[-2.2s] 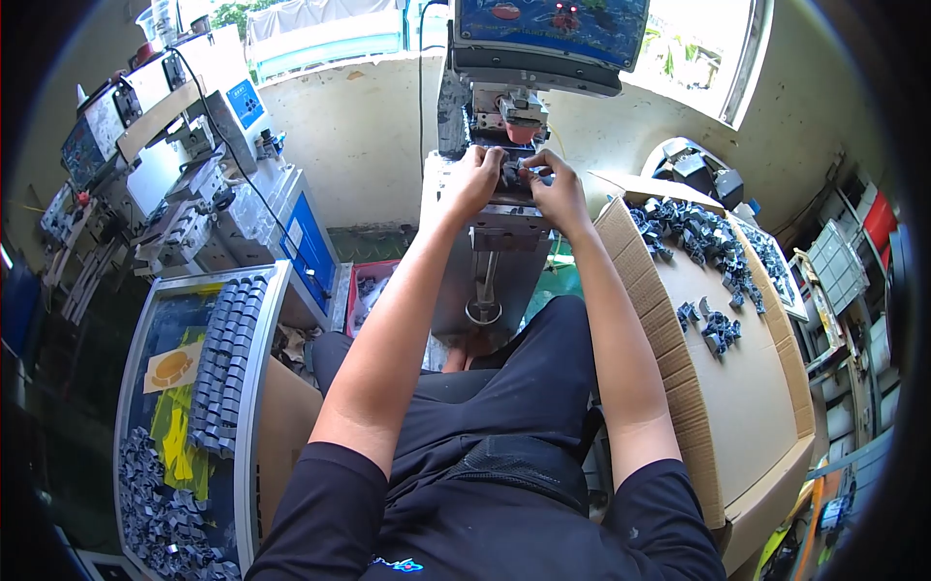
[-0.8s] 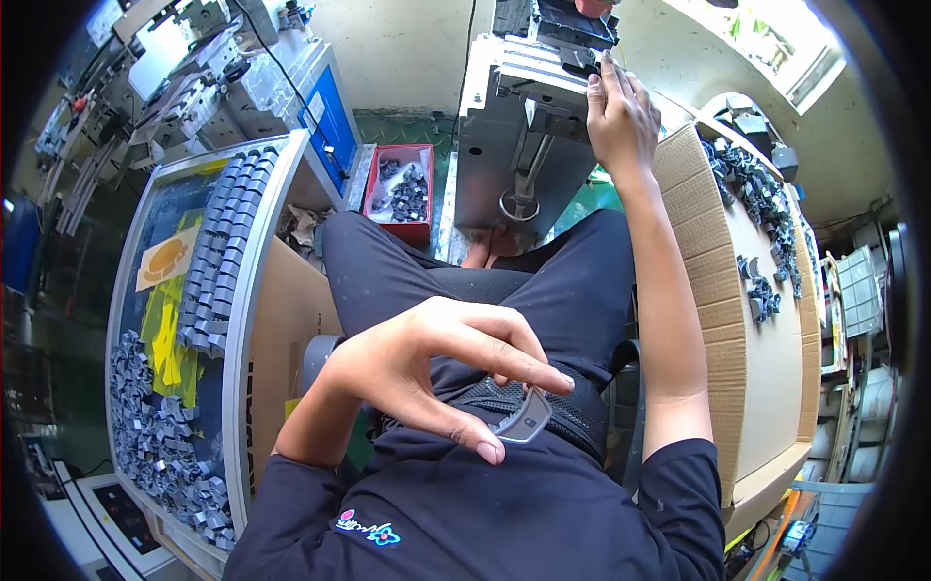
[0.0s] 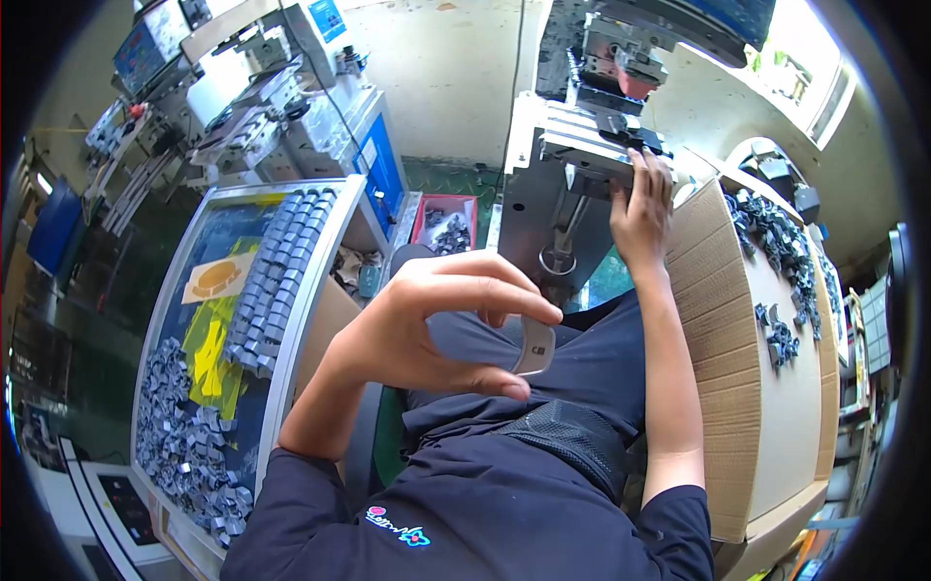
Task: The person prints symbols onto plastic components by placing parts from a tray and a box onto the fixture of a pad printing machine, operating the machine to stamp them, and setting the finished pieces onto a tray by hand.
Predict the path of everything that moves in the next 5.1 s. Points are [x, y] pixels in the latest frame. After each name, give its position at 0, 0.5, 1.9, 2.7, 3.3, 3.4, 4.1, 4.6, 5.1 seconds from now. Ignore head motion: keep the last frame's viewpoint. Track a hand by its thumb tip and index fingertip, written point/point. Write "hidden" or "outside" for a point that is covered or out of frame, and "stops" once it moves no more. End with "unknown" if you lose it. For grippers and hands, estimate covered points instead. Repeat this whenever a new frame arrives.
curved gray plastic part: [535, 347] [545, 374] [272, 161] [287, 196] [287, 194] [288, 195] [290, 194] [287, 193] hidden
left hand: [519, 406]/[547, 317] [508, 439]/[565, 346] [272, 158]/[271, 164] [291, 192]/[281, 194] [290, 190]/[282, 194] [290, 189]/[282, 193] [294, 188]/[285, 193] [279, 179]/[276, 190] [342, 133]/[338, 144]
right hand: [618, 183]/[635, 152] [620, 188]/[638, 155] [617, 185]/[636, 152] [613, 185]/[633, 149] [612, 184]/[632, 149] [613, 184]/[632, 149] [614, 183]/[635, 149] [627, 178]/[636, 153] [775, 278]/[777, 275]

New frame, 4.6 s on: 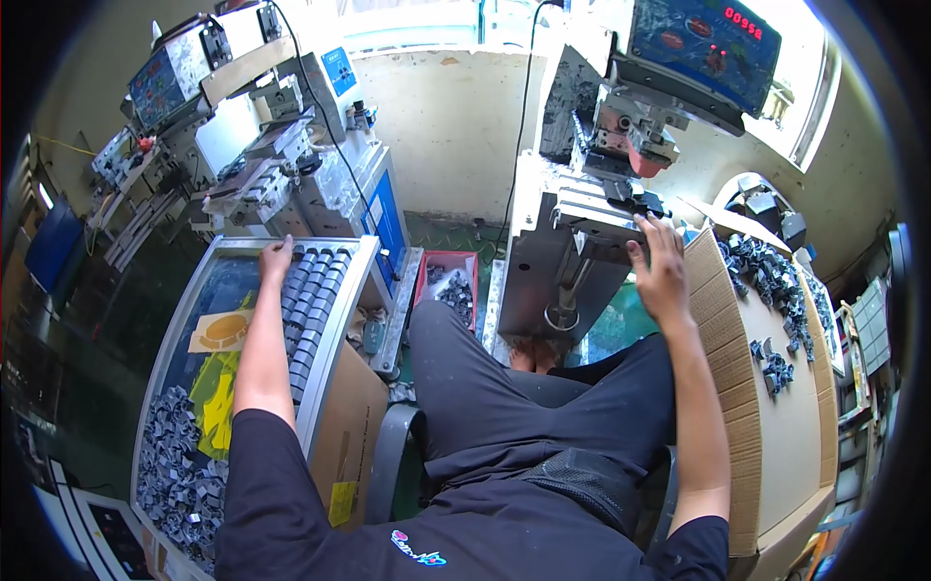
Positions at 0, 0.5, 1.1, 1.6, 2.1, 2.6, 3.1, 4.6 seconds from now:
curved gray plastic part: [628, 190] [628, 190] [628, 190] [628, 190] [628, 190] [611, 160] [505, 162] [291, 258]
curved gray plastic part: hidden hidden hidden [769, 334] [739, 238] [631, 188] stops
left hand: [291, 235]/[287, 245] [362, 197]/[356, 206] [623, 145]/[623, 150] [632, 179]/[627, 174] [644, 192]/[631, 181] [624, 152]/[607, 155] [507, 160]/[503, 154] [299, 257]/[290, 255]
right hand: [635, 245]/[643, 221] [767, 313]/[769, 310] [765, 340]/[764, 328] [767, 337]/[770, 330] [753, 238]/[745, 228] [639, 190]/[640, 185] [693, 186]/[674, 183] [780, 278]/[768, 279]

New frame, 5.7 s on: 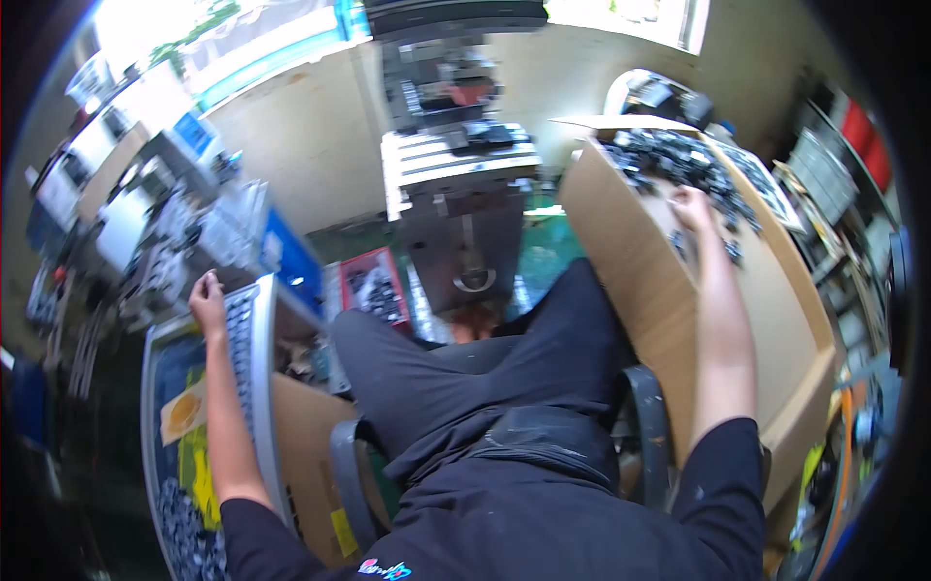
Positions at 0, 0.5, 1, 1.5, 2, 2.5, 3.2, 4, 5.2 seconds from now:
curved gray plastic part: [476, 135] [476, 135] [476, 135] [476, 135] [476, 135] [476, 135] [476, 135] [476, 135] [450, 115]
curved gray plastic part: hidden hidden [657, 183] [669, 169] [672, 168] [671, 171] [669, 172] [670, 174] [476, 129]
left hand: [209, 272]/[213, 270] [410, 138]/[414, 130] [454, 118]/[460, 114] [461, 121]/[458, 120] [464, 123]/[460, 122] [461, 122]/[463, 117] [452, 123]/[454, 120] [473, 129]/[461, 125] [451, 107]/[435, 116]
right hand: [669, 200]/[672, 196] [651, 190]/[653, 171] [656, 184]/[658, 172] [663, 175]/[668, 160] [666, 170]/[673, 161] [663, 170]/[672, 166] [661, 173]/[670, 173] [661, 173]/[669, 172] [478, 134]/[474, 123]

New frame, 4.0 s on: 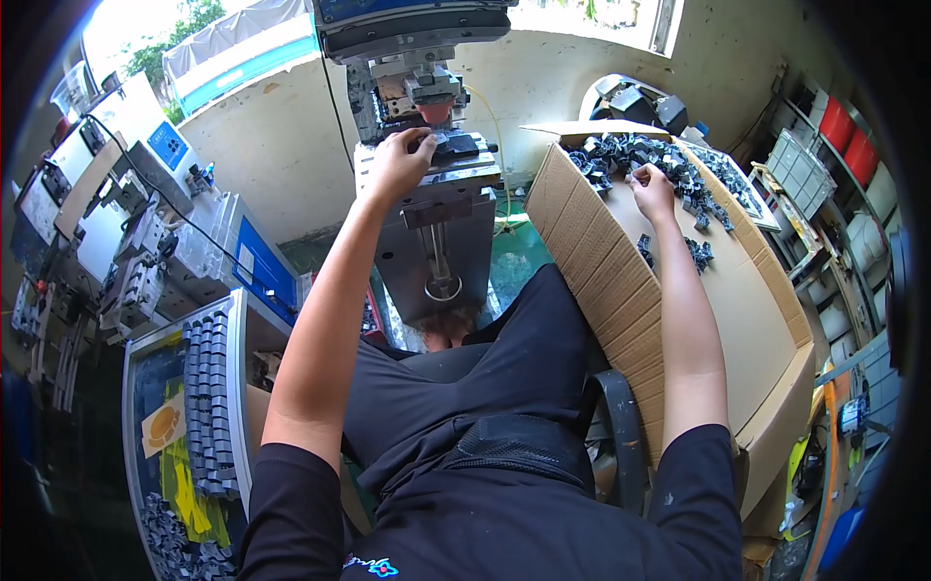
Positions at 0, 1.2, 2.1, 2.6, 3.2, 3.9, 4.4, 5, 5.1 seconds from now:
curved gray plastic part: [441, 141] [410, 126] [154, 339] [174, 355] [182, 352] [171, 342] hidden hidden hidden
curved gray plastic part: [637, 177] [437, 140] [425, 148] [425, 148] [425, 148] [425, 148] [425, 148] [437, 139] [437, 140]
left hand: [432, 140]/[422, 136] [410, 119]/[397, 128] [150, 337]/[152, 337] [178, 349]/[174, 349] [187, 347]/[182, 348] [160, 339]/[160, 339] [283, 170]/[287, 164] [426, 138]/[414, 124] [424, 140]/[412, 126]
right hand: [628, 177]/[636, 176] [438, 144]/[435, 134] [466, 163]/[454, 146] [463, 157]/[457, 147] [485, 164]/[488, 153] [612, 193]/[618, 189] [624, 243]/[621, 227] [622, 221]/[623, 217] [625, 220]/[625, 217]

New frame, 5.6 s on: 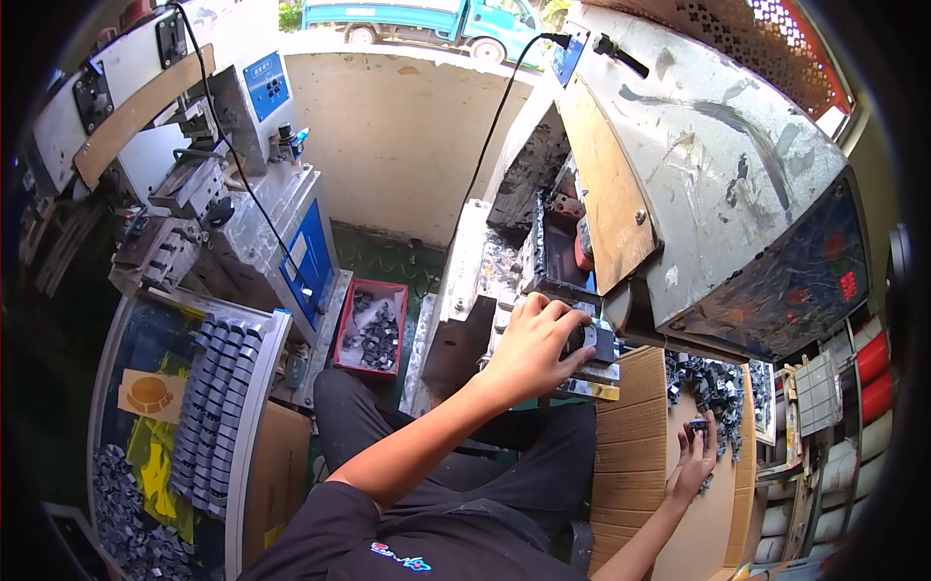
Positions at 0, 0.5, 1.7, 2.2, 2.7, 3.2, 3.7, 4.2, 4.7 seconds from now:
curved gray plastic part: [589, 337] [567, 308] [175, 347] [196, 351] [198, 350] [187, 335] [178, 334] [172, 318] [173, 316]
curved gray plastic part: [698, 426] [622, 346] [578, 332] stops
left hand: [591, 353]/[565, 329] [573, 328]/[557, 298] [175, 348]/[169, 344] [200, 354]/[191, 349] [201, 353]/[193, 346] [166, 334]/[165, 334] [190, 331]/[176, 333] [171, 319]/[168, 315] [161, 318]/[164, 311]
right hand: [701, 433]/[709, 414] [631, 356]/[644, 336] [707, 422]/[706, 411] [713, 449]/[714, 453] [676, 469]/[678, 465] [676, 466]/[677, 468] [676, 465]/[678, 468] [667, 465]/[674, 463] [675, 465]/[677, 468]

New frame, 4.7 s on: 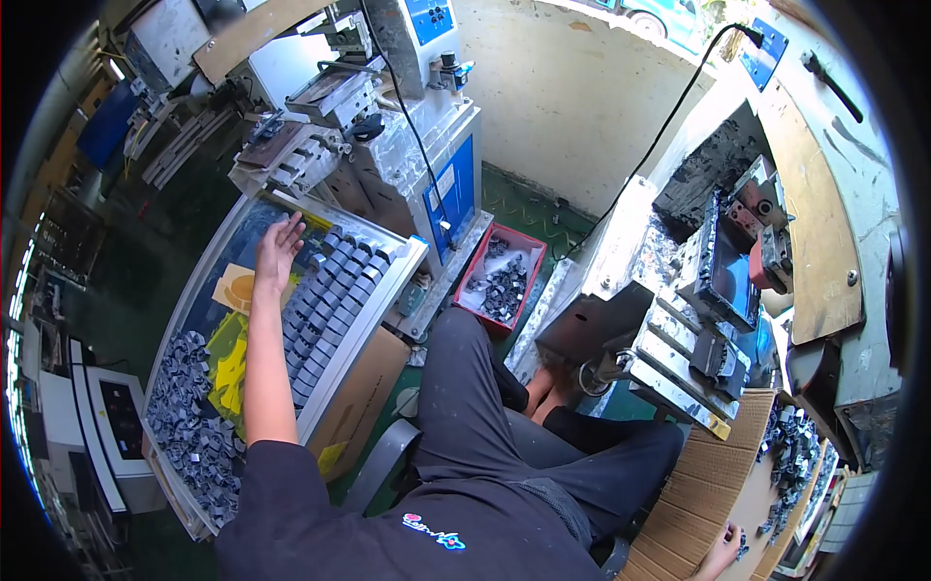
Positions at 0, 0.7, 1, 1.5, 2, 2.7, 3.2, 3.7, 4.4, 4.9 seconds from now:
curved gray plastic part: [295, 222] [306, 246] [315, 250] [319, 248] [311, 246] [308, 233] [310, 234] [303, 232] [298, 224] [313, 245]
left hand: [281, 221]/[287, 216] [315, 245]/[307, 235] [326, 252]/[314, 243] [328, 251]/[316, 244] [310, 246]/[302, 243] [313, 232]/[308, 225] [313, 235]/[312, 225] [303, 237]/[301, 224] [311, 226]/[303, 218] [321, 245]/[310, 236]

